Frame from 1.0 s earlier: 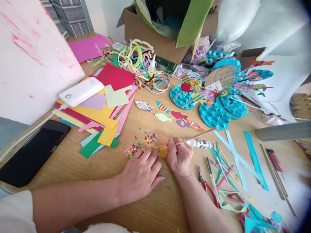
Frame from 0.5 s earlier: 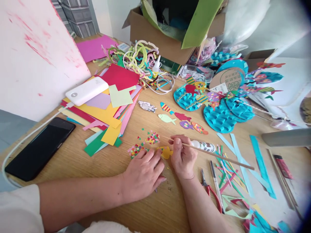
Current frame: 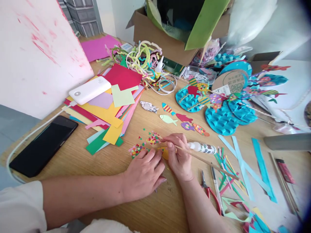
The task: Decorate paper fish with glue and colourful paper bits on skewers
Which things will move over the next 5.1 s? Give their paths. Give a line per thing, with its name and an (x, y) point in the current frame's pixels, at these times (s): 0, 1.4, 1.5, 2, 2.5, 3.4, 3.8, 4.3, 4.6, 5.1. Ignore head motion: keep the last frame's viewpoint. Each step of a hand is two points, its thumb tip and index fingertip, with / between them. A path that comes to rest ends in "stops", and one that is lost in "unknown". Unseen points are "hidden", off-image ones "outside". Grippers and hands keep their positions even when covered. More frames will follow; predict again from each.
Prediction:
wooden skewer: (195, 156) (180, 158) (176, 157) (179, 156) (178, 155) (208, 168) (215, 165) (217, 167) (216, 149) (216, 163)
left hand: (165, 179)/(162, 160) (162, 163)/(156, 147) (162, 162)/(155, 148) (163, 163)/(156, 149) (163, 163)/(158, 145) (166, 169)/(160, 154) (166, 176)/(164, 161) stops
right hand: (169, 142)/(162, 140) (168, 140)/(160, 135) (166, 139)/(158, 134) (169, 137)/(162, 133) (170, 137)/(164, 133) (188, 140)/(180, 133) (185, 141)/(175, 140) (189, 142)/(179, 134) (187, 142)/(175, 144) (186, 142)/(177, 138)

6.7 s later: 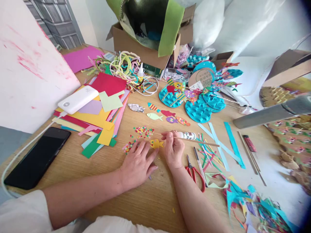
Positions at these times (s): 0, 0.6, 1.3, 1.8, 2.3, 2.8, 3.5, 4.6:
wooden skewer: (186, 139) (181, 135) (178, 136) (183, 138) (188, 141) (183, 134) (175, 134) (177, 136)
right hand: (168, 134)/(161, 136) (164, 134)/(159, 137) (160, 135)/(157, 136) (164, 135)/(160, 136) (167, 134)/(162, 134) (165, 134)/(161, 136) (160, 133)/(157, 136) (163, 138)/(163, 147)

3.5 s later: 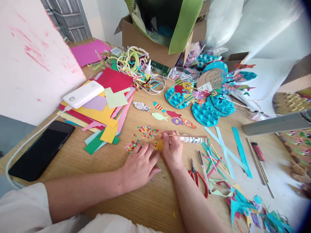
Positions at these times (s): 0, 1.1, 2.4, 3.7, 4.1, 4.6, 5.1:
wooden skewer: (181, 136) (183, 138) (179, 138) (182, 137) (189, 140) (187, 144) (184, 141)
right hand: (165, 134)/(161, 137) (168, 139)/(168, 149) (165, 140)/(168, 151) (166, 138)/(165, 147) (170, 138)/(166, 143) (166, 139)/(163, 140) (167, 137)/(161, 137)

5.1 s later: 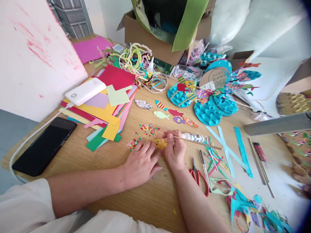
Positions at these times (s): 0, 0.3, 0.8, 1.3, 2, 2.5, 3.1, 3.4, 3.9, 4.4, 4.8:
wooden skewer: (187, 140) (185, 138) (180, 136) (188, 139) (191, 134) (189, 134) (185, 133) (185, 133) (192, 139) (185, 142) (184, 142)
left hand: (161, 167)/(160, 150) (160, 166)/(160, 150) (160, 167)/(159, 152) (161, 167)/(161, 150) (161, 166)/(162, 149) (154, 137)/(152, 138) (153, 137)/(153, 136) (151, 136)/(153, 136) (152, 149)/(159, 149) (153, 159)/(159, 152) (153, 159)/(159, 151)

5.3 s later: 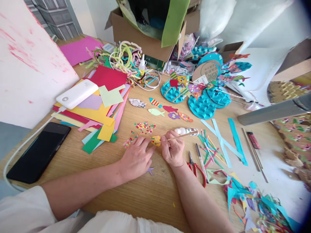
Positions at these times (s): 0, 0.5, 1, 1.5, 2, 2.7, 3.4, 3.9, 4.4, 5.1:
wooden skewer: (177, 137) (177, 136) (181, 135) (179, 135) (179, 135) (179, 132) (179, 134) (173, 135) (179, 134) (188, 136)
left hand: (149, 155)/(155, 149) (149, 153)/(155, 146) (149, 152)/(154, 146) (149, 153)/(152, 148) (149, 153)/(152, 148) (149, 154)/(155, 147) (148, 154)/(153, 149) (149, 154)/(153, 149) (148, 152)/(153, 148) (146, 146)/(154, 138)
right hand: (163, 138)/(164, 146) (163, 137)/(163, 145) (166, 137)/(165, 145) (165, 137)/(164, 146) (164, 137)/(164, 146) (165, 135)/(164, 144) (165, 133)/(161, 138) (165, 133)/(159, 139) (165, 131)/(161, 135) (173, 131)/(166, 133)

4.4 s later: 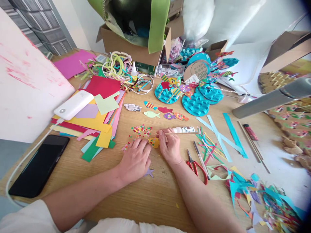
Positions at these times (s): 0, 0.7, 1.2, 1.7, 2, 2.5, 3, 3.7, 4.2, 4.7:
wooden skewer: (174, 133) (182, 135) (186, 136) (224, 159) (185, 160) (166, 162) (166, 161) (165, 160) (168, 163) (201, 159)
left hand: (147, 155)/(151, 150) (144, 149)/(151, 140) (147, 146)/(150, 141) (157, 163)/(151, 163) (158, 165)/(154, 153) (157, 165)/(156, 150) stops
right hand: (161, 133)/(157, 137) (168, 131)/(162, 134) (175, 130)/(168, 129) (195, 130)/(182, 127) (177, 141)/(169, 137) (161, 150)/(153, 144) (160, 149)/(153, 145) (161, 148)/(153, 141) (162, 148)/(155, 145) (191, 140)/(183, 139)

